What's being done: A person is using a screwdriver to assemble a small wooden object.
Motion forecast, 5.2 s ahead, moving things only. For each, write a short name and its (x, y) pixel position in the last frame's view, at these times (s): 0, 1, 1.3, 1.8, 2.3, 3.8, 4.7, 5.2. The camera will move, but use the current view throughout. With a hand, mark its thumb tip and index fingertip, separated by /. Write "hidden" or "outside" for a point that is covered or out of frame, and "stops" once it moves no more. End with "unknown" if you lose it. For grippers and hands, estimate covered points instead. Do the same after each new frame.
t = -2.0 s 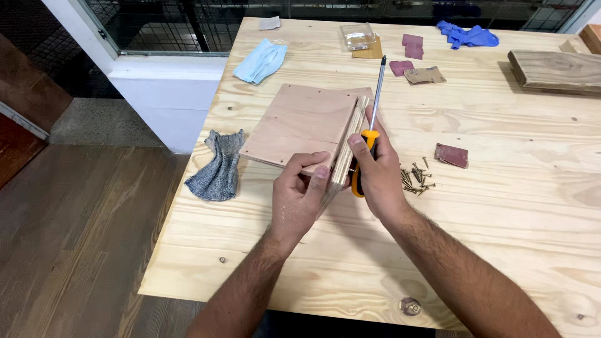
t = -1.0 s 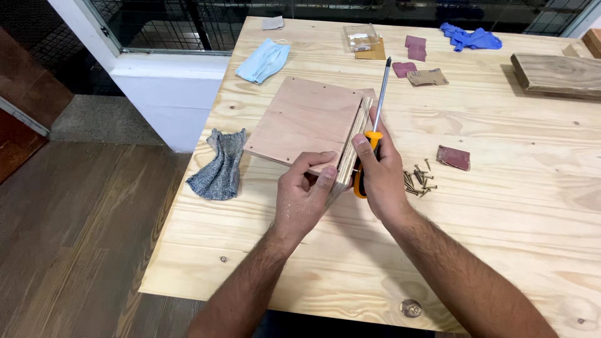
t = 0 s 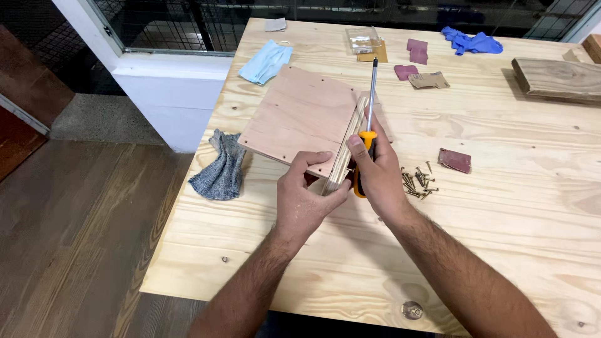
screwdriver with orange and black handle: (368, 135) (370, 140) (376, 137) (412, 194) (407, 195) (392, 185) (398, 188) (392, 190)
left hand: (349, 186)/(327, 159) (344, 182)/(323, 155) (342, 181)/(321, 155) (334, 172)/(321, 150) (328, 166)/(315, 144) (317, 161)/(302, 139) stops
right hand: (353, 139)/(369, 110) (351, 154)/(371, 112) (358, 152)/(376, 114) (426, 218)/(416, 180) (426, 210)/(410, 188) (402, 202)/(391, 172) (405, 199)/(415, 179) (398, 204)/(404, 209)

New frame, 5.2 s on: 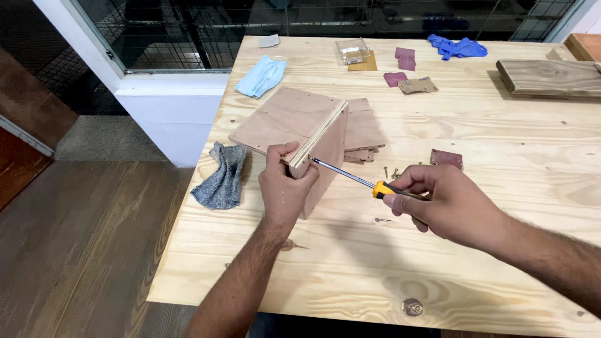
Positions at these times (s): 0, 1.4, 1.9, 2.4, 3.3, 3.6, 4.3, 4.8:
right hand: (386, 201)/(392, 206) (380, 195)/(386, 218) (381, 197)/(401, 223) (383, 189)/(409, 217) (375, 201)/(398, 222) (379, 200)/(400, 195) (384, 203)/(396, 209) (391, 198)/(401, 187)

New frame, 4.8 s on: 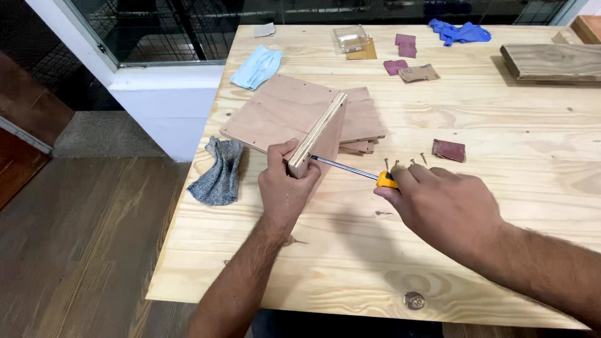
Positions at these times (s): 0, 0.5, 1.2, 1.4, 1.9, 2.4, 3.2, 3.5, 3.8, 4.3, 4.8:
screwdriver with orange and black handle: (384, 179) (377, 182) (364, 176) (369, 169) (374, 174) (381, 177) (380, 177) (375, 183) (371, 180) (372, 179) (376, 170)
left hand: (310, 163)/(292, 147) (308, 163)/(290, 142) (300, 157)/(278, 139) (303, 159)/(287, 140) (311, 159)/(293, 135) (315, 160)/(300, 137) (317, 158)/(301, 135) (316, 160)/(299, 136) (316, 159)/(297, 136) stops
right hand: (392, 191)/(402, 179) (376, 192)/(398, 196) (362, 168)/(376, 204) (386, 192)/(379, 160) (382, 188)/(381, 160) (388, 191)/(393, 171) (392, 189)/(392, 165) (383, 183)/(402, 214) (378, 184)/(382, 193) (376, 189)/(393, 195) (376, 181)/(398, 171)

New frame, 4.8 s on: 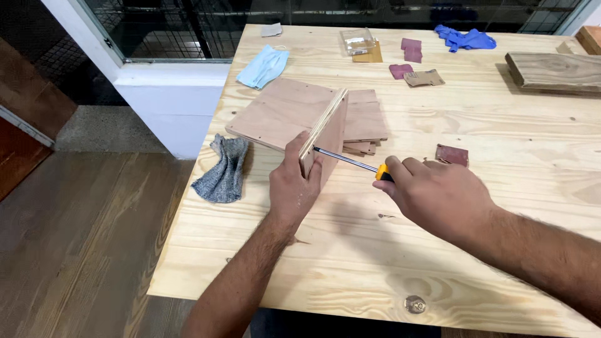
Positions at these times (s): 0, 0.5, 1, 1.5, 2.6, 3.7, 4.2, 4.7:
L-shaped plywood panel assembly: (301, 120) (307, 123) (314, 123) (329, 136) (332, 135) (323, 135) (330, 130) (331, 131)
screwdriver with orange and black handle: (382, 172) (386, 177) (421, 165) (404, 130) (406, 145) (400, 164) (406, 151) (405, 149)
left hand: (317, 160)/(303, 133) (323, 163)/(309, 138) (321, 165)/(307, 141) (322, 182)/(313, 154) (332, 179)/(316, 162) (308, 181)/(293, 163) (328, 174)/(285, 122) (326, 179)/(308, 148)
right hand: (382, 183)/(403, 174) (388, 181)/(410, 206) (424, 176)/(427, 186) (394, 132)/(383, 116) (390, 151)/(386, 126) (374, 169)/(386, 140) (385, 156)/(390, 130) (386, 152)/(390, 127)

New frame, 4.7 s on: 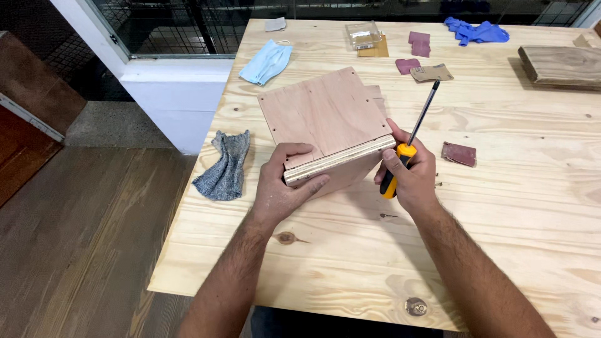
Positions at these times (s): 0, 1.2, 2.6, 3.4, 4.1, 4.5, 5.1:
L-shaped plywood panel assembly: (329, 131) (294, 118) (294, 120) (292, 118) (298, 117) (295, 117) (289, 118)
screwdriver with orange and black handle: (407, 149) (377, 182) (379, 181) (380, 174) (388, 178) (384, 179) (380, 170)
left hand: (323, 181)/(305, 149) (308, 153)/(297, 138) (308, 162)/(303, 137) (308, 157)/(300, 133) (309, 162)/(305, 137) (309, 159)/(305, 136) (307, 159)/(297, 133)
right hand: (386, 153)/(391, 126) (389, 199)/(371, 172) (381, 196)/(383, 164) (398, 192)/(394, 166) (409, 184)/(402, 203) (400, 196)/(398, 180) (395, 187)/(388, 179)

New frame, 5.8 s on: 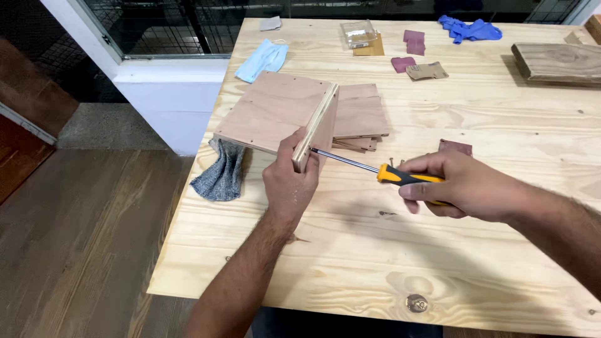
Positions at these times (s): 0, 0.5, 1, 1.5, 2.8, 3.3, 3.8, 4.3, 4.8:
screwdriver with orange and black handle: (384, 173) (379, 175) (389, 161) (382, 172) (384, 180) (385, 172) (387, 167) stops
right hand: (400, 192)/(392, 193) (395, 189)/(406, 194) (410, 174)/(406, 153) (392, 186)/(395, 171) (398, 193)/(401, 209) (401, 187)/(401, 187) (400, 180)/(403, 162) (399, 177)/(401, 161) (397, 184)/(397, 177)

